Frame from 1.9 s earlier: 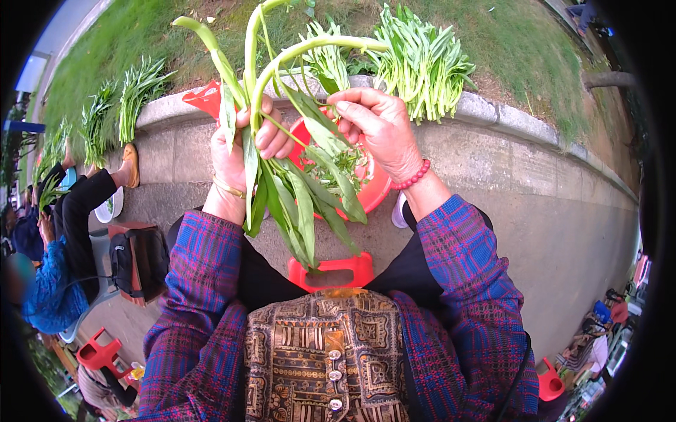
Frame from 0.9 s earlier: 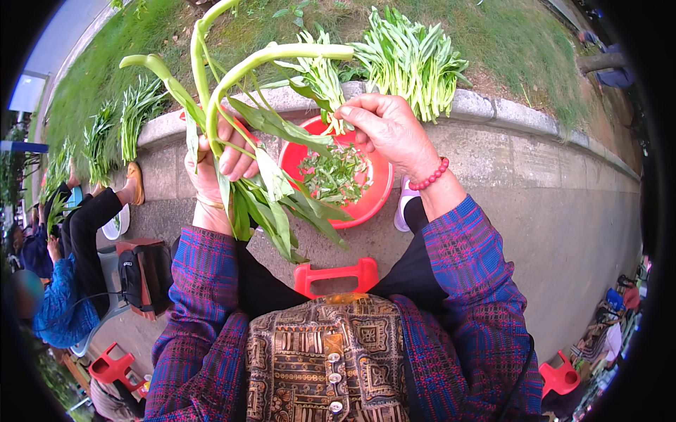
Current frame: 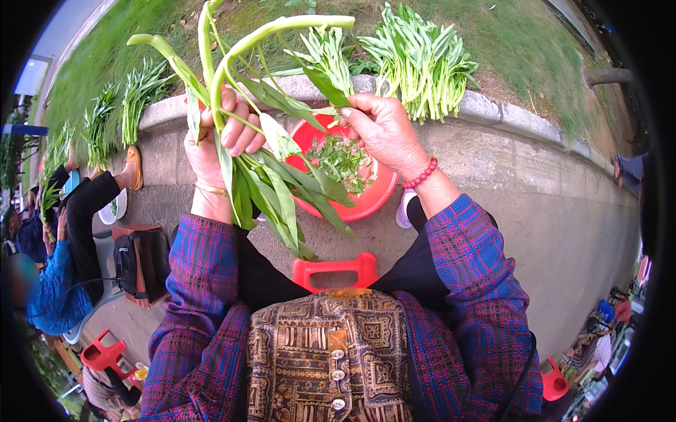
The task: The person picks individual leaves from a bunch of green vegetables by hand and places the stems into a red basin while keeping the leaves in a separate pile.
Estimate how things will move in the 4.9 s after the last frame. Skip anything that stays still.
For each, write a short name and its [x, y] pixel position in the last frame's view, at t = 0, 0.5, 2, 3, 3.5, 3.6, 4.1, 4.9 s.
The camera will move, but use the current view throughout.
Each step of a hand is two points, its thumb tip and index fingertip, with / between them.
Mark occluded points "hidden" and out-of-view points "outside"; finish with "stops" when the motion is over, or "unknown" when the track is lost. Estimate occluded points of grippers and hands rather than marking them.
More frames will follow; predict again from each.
bunch of leafy greens with curved stems: [230, 137] [243, 133] [321, 131] [355, 137] [348, 131] [350, 134] [354, 137] [359, 134]
left hand: [203, 110]/[225, 111] [228, 103]/[252, 100] [317, 120]/[339, 118] [326, 120]/[323, 112] [321, 120]/[318, 125] [320, 118]/[318, 122] [330, 127]/[329, 126] [327, 128]/[323, 127]
right hand: [350, 115]/[335, 111] [344, 144]/[341, 145] [339, 111]/[335, 103] [344, 122]/[339, 118] [345, 149]/[334, 126] [347, 143]/[336, 127] [341, 142]/[338, 130] [345, 137]/[348, 129]

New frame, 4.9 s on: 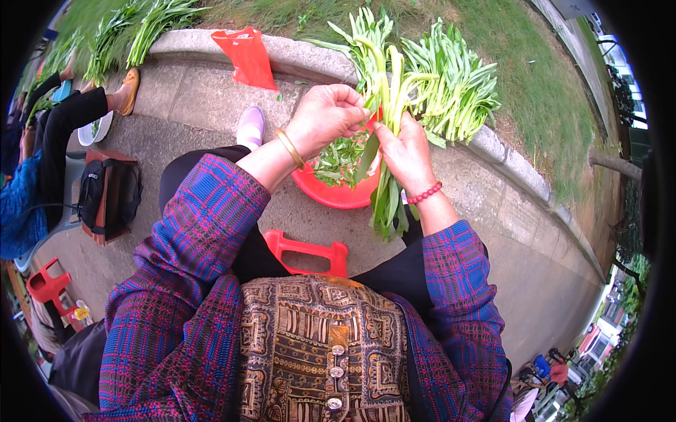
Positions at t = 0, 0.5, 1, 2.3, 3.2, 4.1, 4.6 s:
bunch of leafy greens with curved stems: [392, 129] [393, 128] [383, 118] [421, 118] [420, 117] [421, 119] [417, 124]
left hand: [370, 111]/[365, 109] [362, 98]/[364, 100] [371, 95]/[369, 95] [364, 106]/[362, 105] [372, 107]/[369, 112] [379, 107]/[384, 110] [373, 105]/[373, 104]
right hand: [378, 126]/[382, 119] [380, 121]/[385, 113] [377, 121]/[382, 101] [426, 115]/[415, 97] [429, 100]/[416, 91] [405, 110]/[405, 102] [410, 103]/[408, 103]

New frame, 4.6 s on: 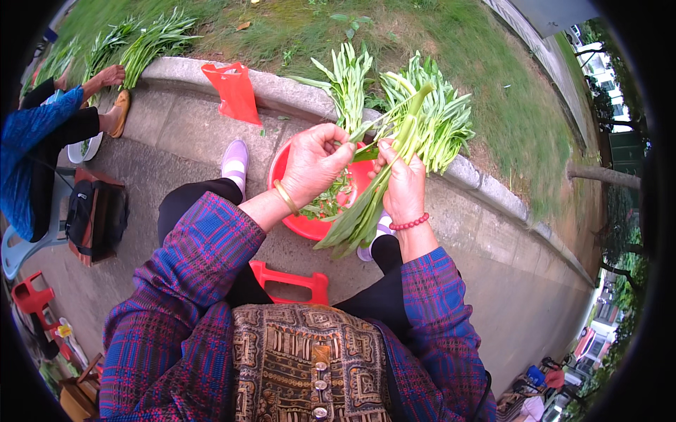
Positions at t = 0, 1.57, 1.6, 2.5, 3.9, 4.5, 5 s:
bunch of leafy greens with curved stems: [391, 164] [383, 155] [384, 155] [380, 157] [470, 95] [430, 134] [429, 133]
left hand: [351, 147]/[351, 146] [348, 141]/[346, 142] [347, 141]/[345, 141] [340, 145]/[332, 141] [347, 221]/[348, 205] [348, 234]/[351, 213] [328, 243]/[335, 221]
right hand: [385, 144]/[384, 143] [369, 153]/[368, 147] [370, 152]/[368, 146] [375, 146]/[371, 145] [469, 109]/[468, 97] [440, 150]/[437, 141] [357, 143]/[368, 138]

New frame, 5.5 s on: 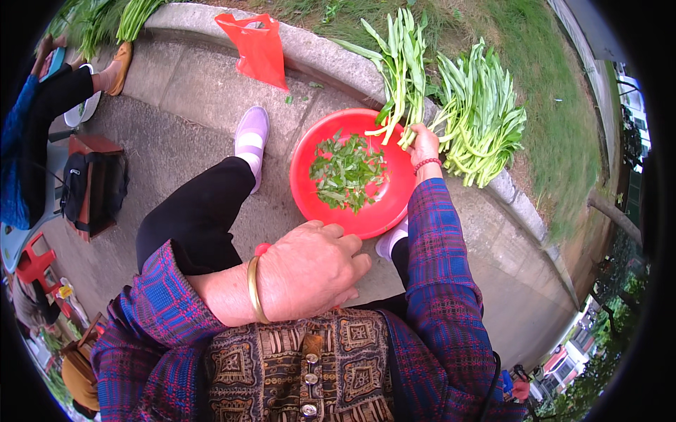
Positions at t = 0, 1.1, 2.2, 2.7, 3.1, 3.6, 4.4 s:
bunch of leafy greens with thick stems: [412, 105] [382, 259] [405, 196] [401, 203] [409, 187] [401, 205] [419, 216]
left hand: [345, 293]/[357, 263] [381, 248]/[408, 195] [419, 215]/[425, 186] [424, 221]/[433, 186] [407, 206]/[421, 171] [409, 186]/[410, 175] [402, 166]/[397, 156]
right hand: [413, 124]/[409, 124] [432, 274]/[428, 248] [407, 202]/[415, 205] [440, 188]/[433, 185] [459, 190]/[449, 172] [443, 194]/[434, 183] [434, 206]/[426, 198]

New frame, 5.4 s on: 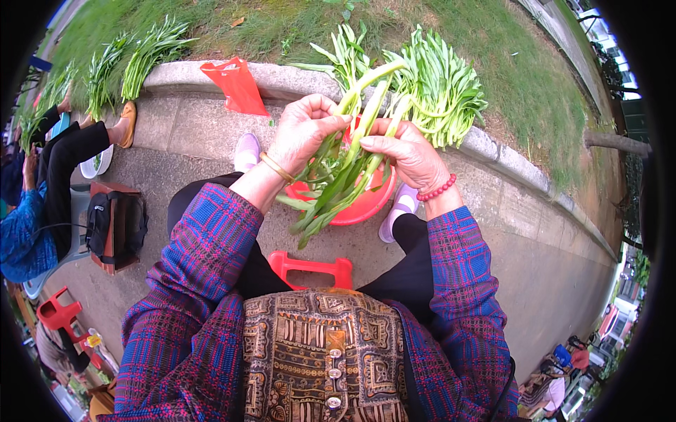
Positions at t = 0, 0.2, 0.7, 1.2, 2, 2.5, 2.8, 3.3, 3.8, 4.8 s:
bunch of leafy greens with thick stems: [351, 148] [348, 150] [345, 155] [336, 140] [351, 146] [332, 146] [346, 154] [346, 151] [340, 142] [320, 111]
left hand: [348, 118]/[341, 117] [350, 126]/[345, 122] [353, 143]/[353, 129] [347, 133]/[344, 117] [357, 147]/[364, 135] [352, 137]/[352, 123] [360, 145]/[366, 141] [354, 159]/[354, 141] [349, 132]/[352, 123] [331, 103]/[337, 84]
right hand: [366, 137]/[354, 136] [367, 136]/[354, 133] [377, 132]/[363, 125] [402, 131]/[403, 127] [373, 116]/[369, 123] [374, 140]/[370, 138] [372, 123]/[362, 120] [376, 131]/[380, 138] [393, 121]/[389, 122] [367, 129]/[363, 124]

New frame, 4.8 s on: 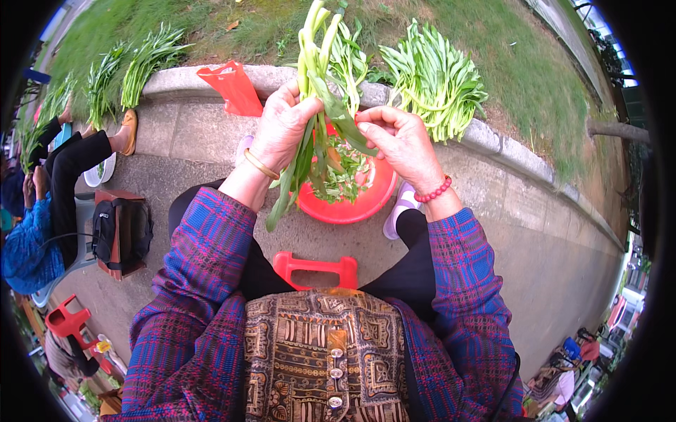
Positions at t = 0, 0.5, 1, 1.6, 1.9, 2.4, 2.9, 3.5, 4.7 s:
bunch of leafy greens with thick stems: [314, 111] [342, 122] [348, 140] [324, 124] [322, 124] [320, 115] [320, 110] [311, 105] [331, 109]
left hand: [324, 101]/[329, 83] [351, 135]/[352, 118] [360, 146]/[366, 132] [330, 113]/[336, 107] [328, 108]/[333, 101] [331, 106]/[333, 96] [331, 106]/[331, 93] [322, 100]/[321, 86] [340, 113]/[337, 98]
right hand: [362, 126]/[358, 121] [383, 94]/[374, 96] [384, 96]/[374, 101] [346, 151]/[343, 147] [349, 145]/[345, 147] [356, 148]/[341, 148] [344, 134]/[337, 133] [346, 164]/[338, 163] [359, 138]/[357, 135]

